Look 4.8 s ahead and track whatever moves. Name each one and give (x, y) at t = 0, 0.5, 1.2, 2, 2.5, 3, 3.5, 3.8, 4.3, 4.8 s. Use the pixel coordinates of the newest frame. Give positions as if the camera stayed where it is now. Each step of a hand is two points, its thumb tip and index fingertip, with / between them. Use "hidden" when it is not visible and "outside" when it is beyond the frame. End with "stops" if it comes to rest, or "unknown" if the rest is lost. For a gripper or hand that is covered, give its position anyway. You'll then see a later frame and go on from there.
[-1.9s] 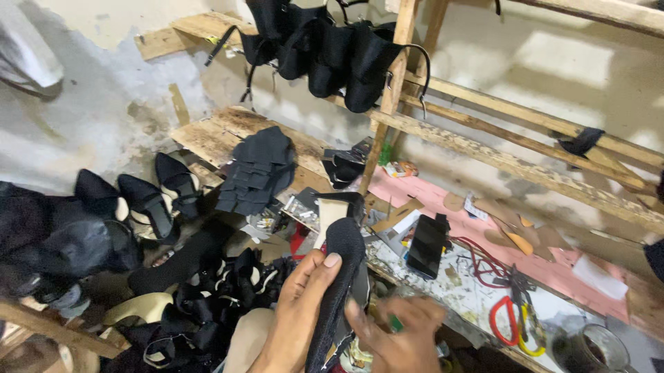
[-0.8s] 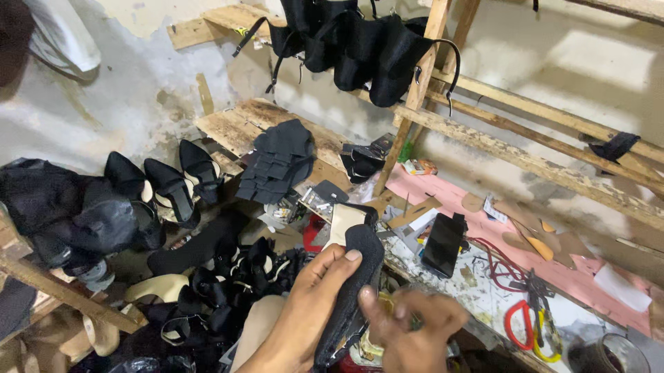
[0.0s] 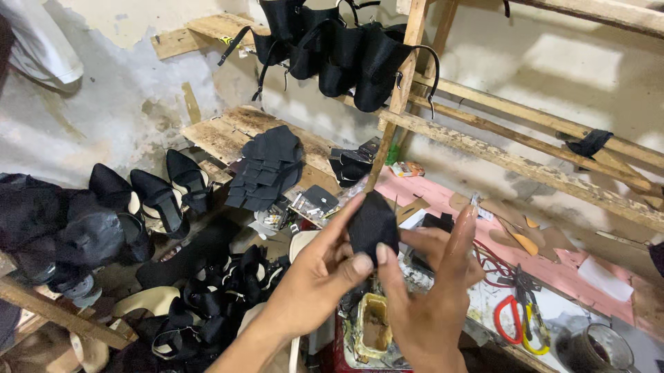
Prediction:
black pointed-toe heeled shoe: (368, 238) (349, 231) (312, 257) (327, 275) (333, 284) (361, 306) (352, 314) (349, 325) (328, 309) (356, 269)
left hand: (373, 261)/(363, 197) (345, 240)/(337, 237) (304, 268)/(309, 249) (326, 299)/(347, 278) (335, 304)/(351, 283) (350, 315)/(355, 304) (344, 300)/(360, 309) (342, 301)/(348, 321) (313, 270)/(334, 274) (340, 279)/(338, 243)
right hand: (383, 258)/(469, 221) (393, 265)/(436, 220) (373, 336)/(383, 333) (363, 301)/(373, 306) (369, 315)/(365, 297) (420, 297)/(391, 272) (386, 345)/(373, 309) (395, 344)/(368, 317) (385, 322)/(364, 309) (339, 307)/(389, 237)

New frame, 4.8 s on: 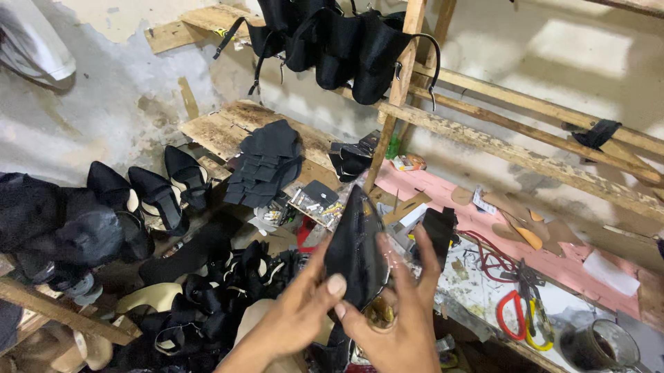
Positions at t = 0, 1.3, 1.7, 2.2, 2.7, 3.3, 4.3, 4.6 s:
black pointed-toe heeled shoe: (355, 267) (345, 321) (348, 329) (344, 331) (332, 334) (304, 320) (328, 310) (328, 308)
left hand: (339, 278)/(336, 241) (320, 325)/(328, 298) (319, 331)/(331, 311) (328, 306)/(355, 331) (326, 286)/(355, 308) (292, 272)/(304, 302) (325, 272)/(326, 264) (325, 262)/(332, 258)
right hand: (338, 306)/(388, 234) (372, 321)/(366, 286) (382, 323)/(363, 294) (375, 350)/(343, 348) (361, 361)/(343, 329) (369, 331)/(385, 320) (370, 342)/(341, 324) (353, 358)/(338, 333)

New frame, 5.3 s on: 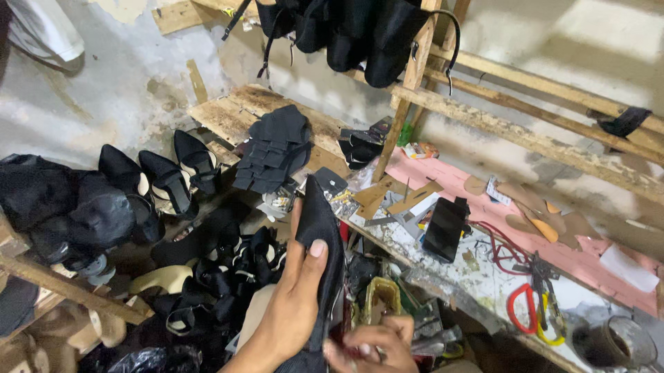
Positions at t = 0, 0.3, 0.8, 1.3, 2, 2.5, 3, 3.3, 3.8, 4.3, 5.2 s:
black pointed-toe heeled shoe: (322, 285) (328, 284) (339, 300) (345, 324) (277, 303) (303, 313) (328, 315) (316, 306) (321, 270) (588, 215) outside
left hand: (315, 244)/(299, 206) (320, 246)/(315, 207) (316, 319)/(324, 277) (322, 347)/(335, 295) (261, 241)/(305, 259) (285, 267)/(315, 285) (315, 278)/(320, 278) (306, 260)/(320, 253) (293, 248)/(261, 220) (370, 260)/(360, 192) (354, 154)/(357, 135)
right hand: (328, 349)/(327, 353) (335, 338)/(360, 316) (376, 312)/(351, 301) (414, 296)/(378, 263) (382, 315)/(383, 281) (391, 307)/(390, 339) (381, 311)/(355, 273) (339, 352)/(313, 332) (349, 338)/(423, 292) (568, 310)/outside (463, 269)/(460, 240)

